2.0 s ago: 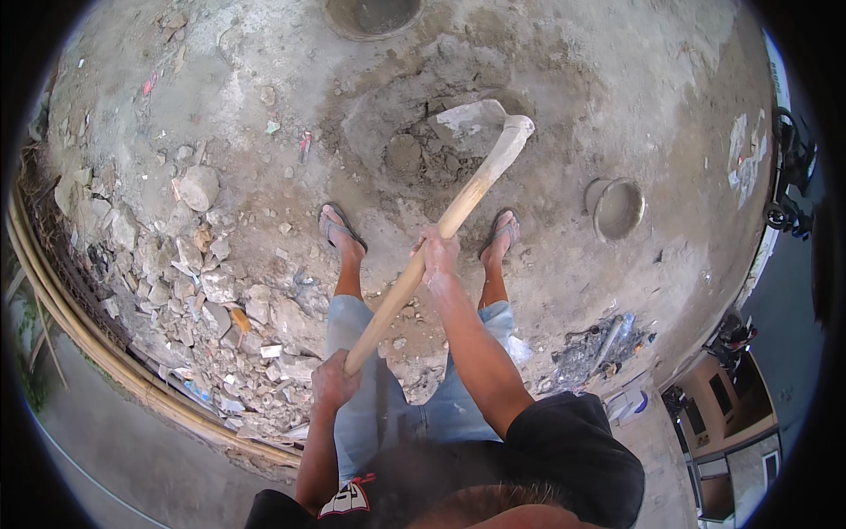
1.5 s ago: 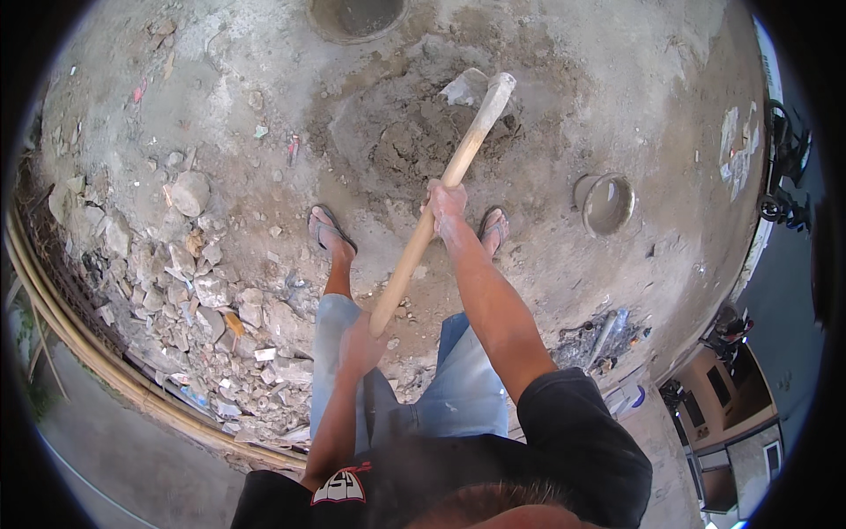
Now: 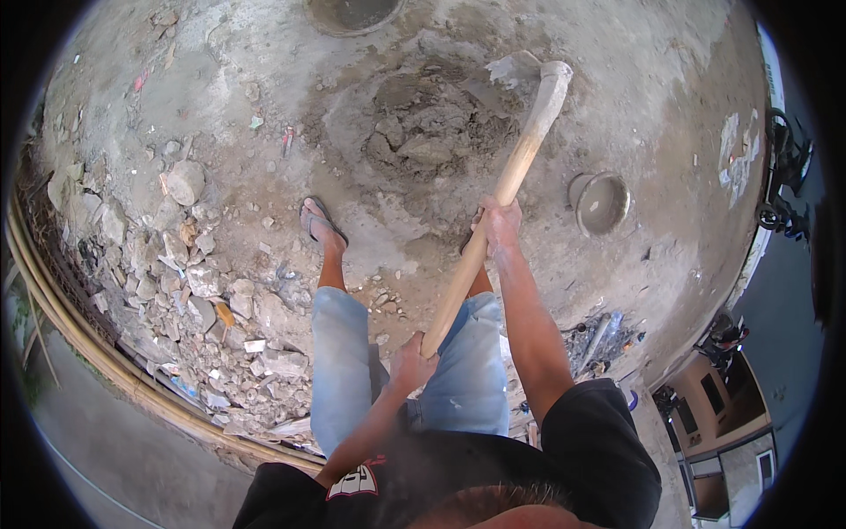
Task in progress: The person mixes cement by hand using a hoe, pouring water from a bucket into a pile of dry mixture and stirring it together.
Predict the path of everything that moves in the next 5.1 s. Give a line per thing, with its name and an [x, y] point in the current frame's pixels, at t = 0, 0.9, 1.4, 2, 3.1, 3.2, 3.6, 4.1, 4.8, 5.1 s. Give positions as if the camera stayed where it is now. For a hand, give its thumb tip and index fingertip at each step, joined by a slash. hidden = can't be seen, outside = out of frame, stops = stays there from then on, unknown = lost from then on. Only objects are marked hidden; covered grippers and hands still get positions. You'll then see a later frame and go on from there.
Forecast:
wooden-handled hoe: [509, 183] [440, 190] [413, 189] [407, 174] [467, 142] [440, 166] [471, 157] [489, 130] [487, 144] [474, 142]
small gray water bucket: [600, 202] [600, 202] [600, 202] [600, 202] [600, 202] [600, 202] [600, 202] [602, 200] [505, 177] [503, 193]
left hand: [433, 352]/[423, 335] [410, 360]/[396, 348] [420, 364]/[411, 356] [425, 355]/[419, 351] [430, 312]/[421, 302] [420, 342]/[412, 333] [415, 324]/[400, 313] [429, 271]/[402, 249] [442, 263]/[421, 239] [438, 265]/[414, 237]
right hand: [481, 198]/[486, 197] [421, 212]/[432, 210] [404, 215]/[415, 209] [400, 207]/[414, 201] [444, 158]/[457, 159] [423, 187]/[437, 187] [542, 206]/[551, 210] [616, 214]/[609, 218] [521, 183]/[513, 160] [503, 198]/[496, 176]

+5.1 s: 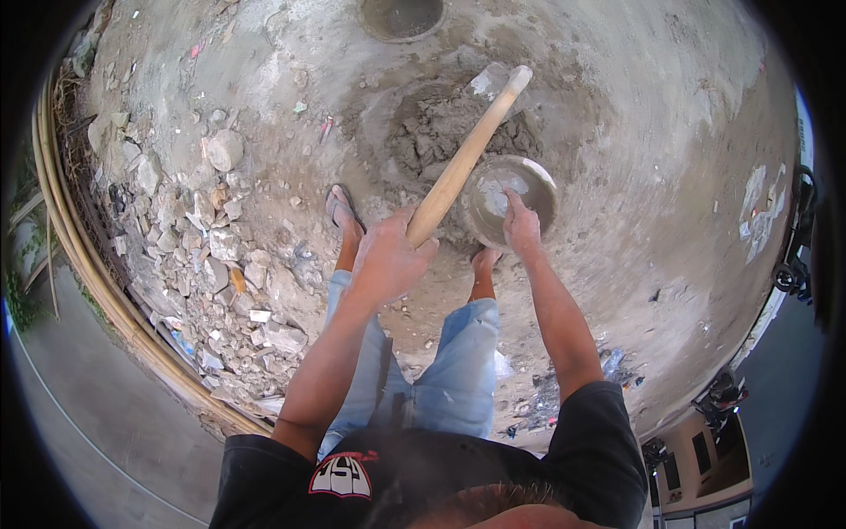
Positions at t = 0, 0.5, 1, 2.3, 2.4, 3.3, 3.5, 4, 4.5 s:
wooden-handled hoe: [476, 143] [477, 139] [517, 133] [485, 133] [497, 107] [499, 154] [476, 154] [452, 119] [465, 101]
small gray water bucket: [510, 202] [495, 199] [557, 248] [587, 245] stops
left hand: [429, 243]/[414, 218] [438, 244]/[417, 209] [442, 226]/[426, 201] [398, 298]/[389, 283] [407, 285]/[399, 270] [395, 293]/[388, 276] [384, 314]/[374, 296] [405, 298]/[400, 285] [411, 285]/[402, 275]
right hand: [509, 208]/[506, 186] [499, 205]/[494, 185] [584, 269]/[582, 263] [465, 132]/[474, 135] [476, 111]/[486, 115] [485, 154]/[493, 160] [463, 153]/[473, 157] [442, 129]/[460, 132] [446, 105]/[464, 110]

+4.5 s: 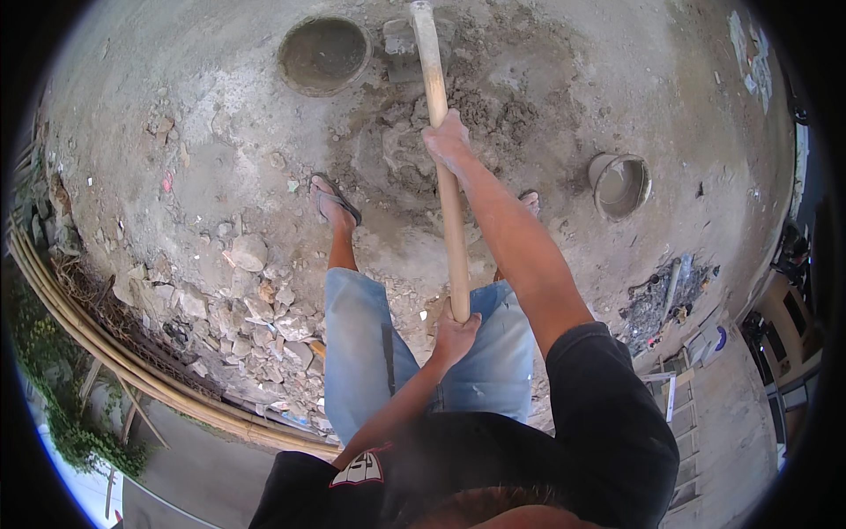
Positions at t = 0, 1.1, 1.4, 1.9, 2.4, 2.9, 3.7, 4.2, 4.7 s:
wooden-handled hoe: [440, 126] [444, 223] [428, 163] [481, 201] [473, 192] [499, 128] [529, 108] [508, 113] [517, 114]
small gray water bucket: [620, 185] [620, 185] [620, 185] [620, 185] [620, 185] [620, 185] [562, 176] [533, 195] [531, 172]
left hand: [475, 319]/[464, 312] [375, 397]/[363, 387] [420, 355]/[408, 343] [436, 379]/[424, 365] [377, 335]/[370, 320] [427, 283]/[416, 250] [485, 229]/[456, 194] [453, 235]/[450, 217] [474, 228]/[453, 202]
right hand: [425, 137]/[444, 129] [427, 221]/[435, 220] [412, 163]/[423, 161] [464, 197]/[473, 196] [461, 183]/[466, 187] [605, 205]/[628, 211] [566, 184]/[567, 195] [529, 190]/[527, 206] [532, 172]/[533, 186]

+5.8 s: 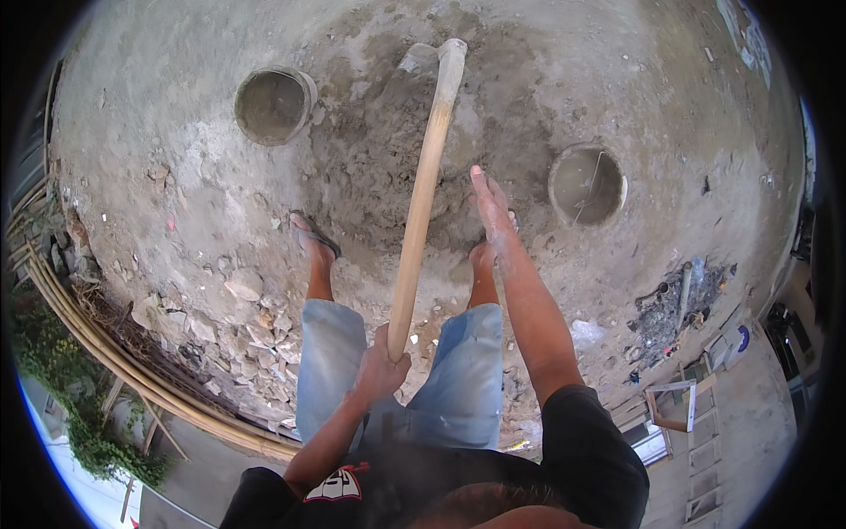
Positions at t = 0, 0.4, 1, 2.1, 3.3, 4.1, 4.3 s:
wooden-handled hoe: [427, 176] [464, 143] [401, 223] [400, 183] [406, 288] [380, 240] [342, 201]
left hand: [404, 356]/[391, 328] [426, 321]/[416, 297] [331, 384]/[325, 367] [380, 359]/[372, 342] [260, 384]/[257, 370] [254, 218]/[270, 205] [177, 178]/[190, 166]
right hand: [479, 171]/[485, 175] [449, 129]/[459, 130] [386, 225]/[394, 226] [398, 178]/[403, 181] [425, 245]/[428, 247] [417, 231]/[413, 234] [360, 182]/[359, 186]

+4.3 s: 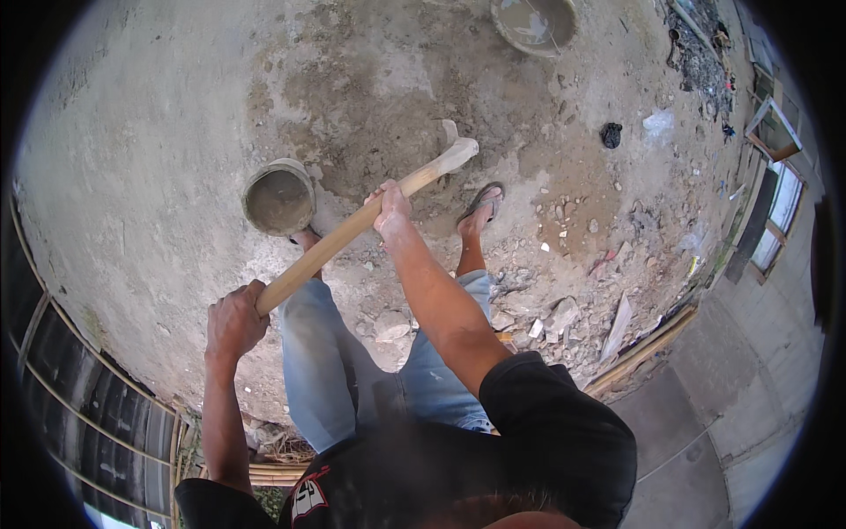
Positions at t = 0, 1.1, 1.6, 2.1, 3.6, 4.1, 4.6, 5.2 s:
wooden-handled hoe: [381, 206] [465, 185] [389, 197] [397, 158] [417, 200] [422, 198] [414, 199] [420, 204]
small gray water bucket: [534, 20] [534, 20] [534, 20] [534, 20] [534, 20] [534, 20] [515, 47] [510, 171]
left hand: [261, 310]/[261, 294] [340, 292]/[337, 275] [274, 327]/[269, 315] [351, 329]/[340, 322] [506, 339]/[496, 339] [473, 354]/[462, 354] stops
right hand: [382, 181]/[384, 184] [469, 162]/[469, 166] [383, 184]/[387, 186] [386, 152]/[393, 154] [402, 203]/[418, 192] [526, 50]/[552, 39] [544, 46]/[551, 58] [504, 167]/[514, 175]

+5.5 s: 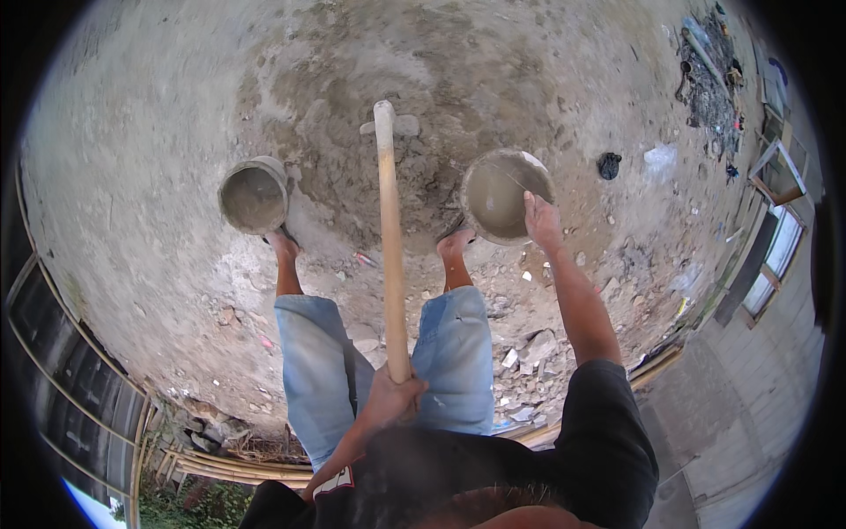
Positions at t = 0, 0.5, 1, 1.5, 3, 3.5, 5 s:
wooden-handled hoe: [390, 218] [391, 216] [393, 214] [420, 220] [408, 165] [446, 211] [373, 240]
small gray water bucket: [508, 196] [544, 182] [550, 188] stops
left hand: [425, 383]/[415, 378] [417, 385]/[408, 380] [419, 385]/[411, 387] [410, 393]/[400, 386] [365, 347]/[353, 332] [455, 391]/[438, 376] [293, 393]/[288, 380]
right hand: [522, 194]/[526, 206] [579, 203]/[565, 211] [565, 218]/[572, 224] [406, 210]/[414, 208] [410, 128]/[411, 131] [434, 210]/[439, 211] [370, 227]/[380, 226]

